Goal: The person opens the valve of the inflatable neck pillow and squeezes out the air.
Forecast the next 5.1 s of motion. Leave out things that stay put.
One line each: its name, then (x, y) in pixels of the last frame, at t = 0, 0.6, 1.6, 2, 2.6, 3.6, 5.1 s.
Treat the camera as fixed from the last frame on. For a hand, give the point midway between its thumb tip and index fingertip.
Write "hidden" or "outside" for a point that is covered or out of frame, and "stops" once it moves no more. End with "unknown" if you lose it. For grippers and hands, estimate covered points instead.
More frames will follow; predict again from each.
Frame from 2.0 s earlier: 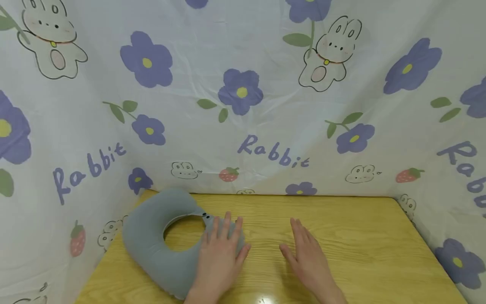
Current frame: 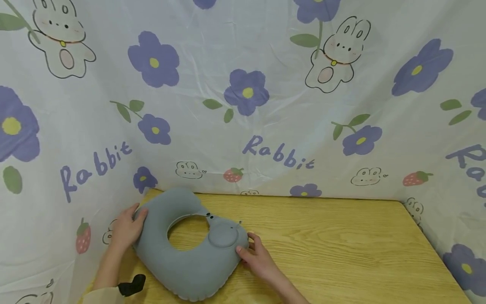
gray inflatable neck pillow: (175, 260) (177, 261) (207, 263) (221, 263) (241, 263) (262, 267) (270, 262)
left hand: (138, 205) (139, 207) (161, 215) (172, 217) (189, 220) (202, 229) (209, 241)
right hand: (237, 237) (239, 237) (267, 234) (279, 232) (298, 232) (317, 232) (321, 232)

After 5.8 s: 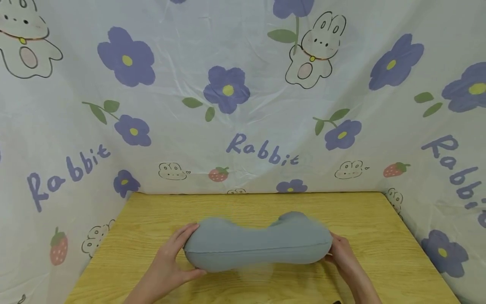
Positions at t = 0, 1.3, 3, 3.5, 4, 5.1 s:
gray inflatable neck pillow: (258, 245) (233, 234) (233, 260) (231, 262) (232, 257) (239, 269)
left hand: (199, 244) (199, 242) (262, 205) (253, 209) (238, 206) (193, 219)

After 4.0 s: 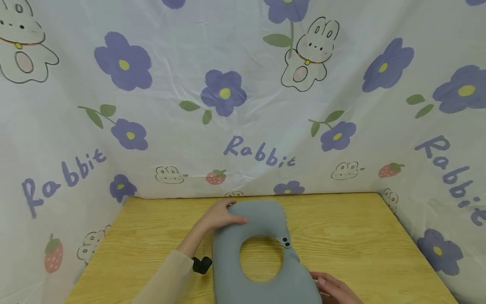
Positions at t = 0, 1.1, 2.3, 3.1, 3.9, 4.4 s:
gray inflatable neck pillow: (230, 260) (237, 272) (259, 268) stops
left hand: (236, 208) (191, 223) (201, 247) (198, 239) (224, 232) (224, 237)
right hand: (303, 272) (296, 259) (312, 227) (322, 237) (308, 249) (309, 250)

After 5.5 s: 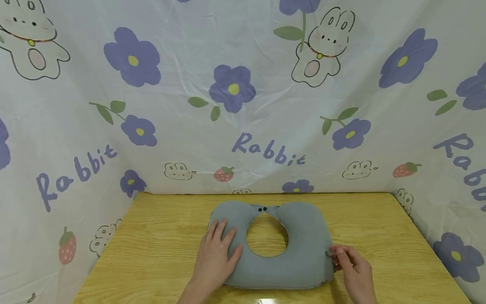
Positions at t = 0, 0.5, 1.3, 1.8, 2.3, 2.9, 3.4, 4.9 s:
left hand: (233, 235) (229, 212) (235, 211) (237, 213) (237, 214) (238, 214) (239, 224) (240, 229)
right hand: (326, 242) (313, 219) (285, 210) (284, 214) (284, 216) (284, 217) (285, 225) (289, 227)

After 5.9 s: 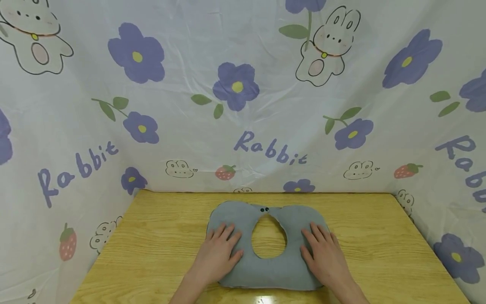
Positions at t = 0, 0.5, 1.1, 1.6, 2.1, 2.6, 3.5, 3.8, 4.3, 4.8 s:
left hand: (236, 240) (236, 242) (235, 254) (235, 256) (235, 258) (240, 271) (240, 272) (253, 276) (259, 287) (256, 287)
right hand: (294, 237) (295, 235) (294, 248) (294, 249) (296, 248) (292, 257) (290, 259) (276, 266) (267, 278) (268, 277)

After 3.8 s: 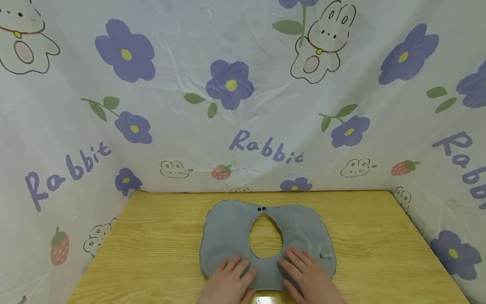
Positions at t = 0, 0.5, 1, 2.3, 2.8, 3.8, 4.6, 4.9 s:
left hand: (250, 277) (256, 288) (253, 288) (238, 212) (237, 214) (236, 225) stops
right hand: (273, 266) (264, 279) (265, 278) (279, 215) (279, 217) (280, 227) (280, 230) (282, 230)

